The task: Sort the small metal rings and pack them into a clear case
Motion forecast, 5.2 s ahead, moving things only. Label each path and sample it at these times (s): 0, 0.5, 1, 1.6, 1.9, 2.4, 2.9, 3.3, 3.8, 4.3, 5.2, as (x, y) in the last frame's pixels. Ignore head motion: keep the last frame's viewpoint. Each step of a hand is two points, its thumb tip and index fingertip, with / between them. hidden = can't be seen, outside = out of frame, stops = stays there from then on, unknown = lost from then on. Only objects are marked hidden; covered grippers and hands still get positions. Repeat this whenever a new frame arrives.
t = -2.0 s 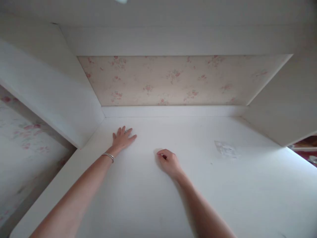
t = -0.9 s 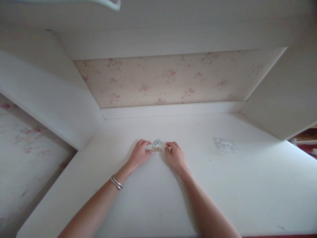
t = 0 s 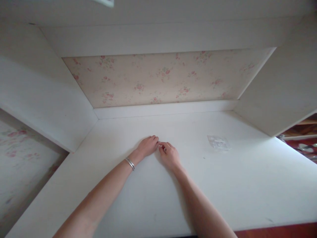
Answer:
gold ring: hidden hidden hidden hidden (144, 148) (144, 148) (144, 148) (147, 149) (145, 152) (142, 151) (144, 165)
left hand: (159, 143)/(158, 144) (149, 138)/(151, 139) (145, 154)/(148, 140) (154, 145)/(155, 139) (141, 149)/(143, 150) (143, 155)/(147, 149) (143, 155)/(146, 153) (145, 155)/(147, 151) (145, 154)/(147, 155) (142, 150)/(143, 152) (144, 164)/(145, 165)
right hand: (161, 147)/(158, 145) (161, 147)/(158, 145) (161, 148)/(158, 146) (162, 147)/(159, 146) (162, 147)/(160, 146) (155, 151)/(153, 148) (161, 147)/(160, 146) (161, 147)/(158, 147) (158, 149)/(155, 149) (156, 151)/(153, 150) (155, 154)/(153, 150)

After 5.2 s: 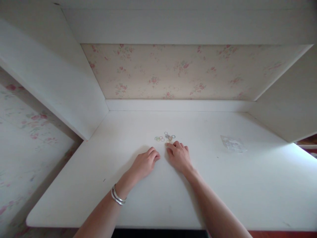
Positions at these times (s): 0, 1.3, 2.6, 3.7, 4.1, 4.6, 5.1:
gold ring: (170, 139) (170, 139) (169, 141) (154, 161) (153, 161) (154, 162) hidden
left hand: (158, 157)/(158, 158) (151, 153)/(152, 155) (152, 153)/(152, 154) (151, 153)/(152, 155) (151, 153)/(152, 155) (152, 153)/(152, 155) (159, 143)/(160, 141)
right hand: (169, 148)/(166, 145) (159, 163)/(156, 167) (170, 148)/(168, 143) (156, 161)/(154, 164) (156, 161)/(155, 163) (157, 163)/(154, 165) (161, 155)/(159, 157)

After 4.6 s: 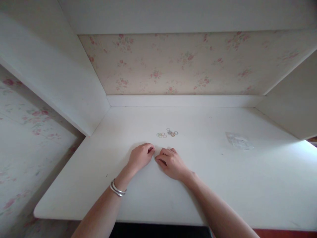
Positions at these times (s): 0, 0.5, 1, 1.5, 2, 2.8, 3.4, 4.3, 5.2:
gold ring: (173, 135) (173, 135) (173, 135) (173, 135) (173, 136) (173, 136) (174, 139) (155, 156) hidden
left hand: (154, 149)/(154, 151) (161, 139)/(162, 137) (161, 138)/(161, 139) (155, 156)/(157, 158) (156, 158)/(157, 160) (157, 158)/(158, 159) (157, 158)/(158, 159) (151, 150)/(153, 152) (150, 149)/(153, 152)
right hand: (159, 159)/(156, 161) (163, 152)/(161, 153) (181, 136)/(178, 137) (176, 140)/(173, 136) (176, 140)/(174, 137) (177, 140)/(174, 136) (177, 142)/(175, 144) (158, 157)/(155, 159) (166, 138)/(165, 140)

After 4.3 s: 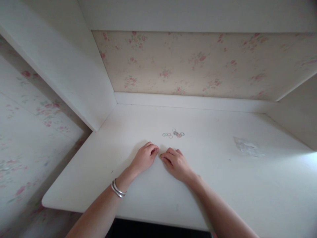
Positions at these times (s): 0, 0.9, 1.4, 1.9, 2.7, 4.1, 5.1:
pink ring: (170, 136) (171, 137) (171, 148) (172, 149) (168, 157) stops
left hand: (158, 150)/(159, 152) (157, 149)/(159, 152) (157, 150)/(160, 153) (158, 150)/(160, 153) (160, 149)/(161, 151) (170, 156)/(170, 160) (171, 156)/(170, 160)
right hand: (164, 157)/(161, 159) (173, 139)/(171, 141) (174, 150)/(171, 151) (176, 150)/(173, 152) (181, 148)/(178, 149) (183, 146)/(179, 147) (182, 146)/(179, 147)

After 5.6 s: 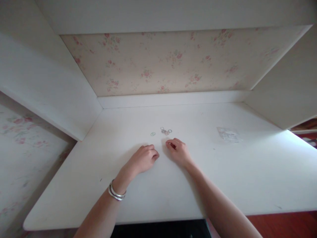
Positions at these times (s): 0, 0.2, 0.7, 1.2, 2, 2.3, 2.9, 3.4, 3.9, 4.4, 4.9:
pink ring: hidden (167, 134) (166, 136) (159, 153) hidden hidden hidden hidden hidden hidden hidden
pink ring: hidden hidden hidden (164, 135) (164, 135) (165, 135) (166, 138) (166, 139) (159, 148) (160, 147) (154, 155)
left hand: (157, 156)/(159, 160) (151, 147)/(153, 149) (144, 141)/(146, 142) (145, 141)/(146, 142) (145, 141)/(145, 142) (145, 141)/(146, 142) (145, 141)/(146, 142) (145, 141)/(146, 143) (145, 142)/(146, 142) (150, 146)/(152, 146) (150, 145)/(152, 145)
right hand: (168, 144)/(165, 145) (171, 141)/(168, 141) (169, 138)/(168, 138) (162, 151)/(159, 152) (163, 148)/(161, 149) (169, 141)/(168, 135) (168, 142)/(166, 144) (168, 145)/(167, 146) (162, 149)/(160, 152) (162, 147)/(160, 149) (158, 155)/(157, 158)

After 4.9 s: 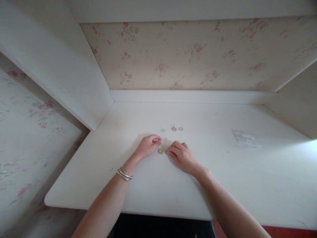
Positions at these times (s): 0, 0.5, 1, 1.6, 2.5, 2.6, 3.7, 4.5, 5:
left hand: (162, 141)/(163, 141) (163, 141)/(163, 142) (175, 147)/(173, 149) (169, 149)/(170, 152) (156, 137)/(155, 138) (153, 137)/(153, 138) stops
right hand: (170, 152)/(167, 154) (183, 138)/(180, 139) (186, 136)/(182, 136) (186, 135)/(182, 135) (185, 136)/(182, 136) (184, 137)/(181, 137) (181, 133)/(179, 134) (171, 156)/(166, 153) (176, 147)/(173, 146)

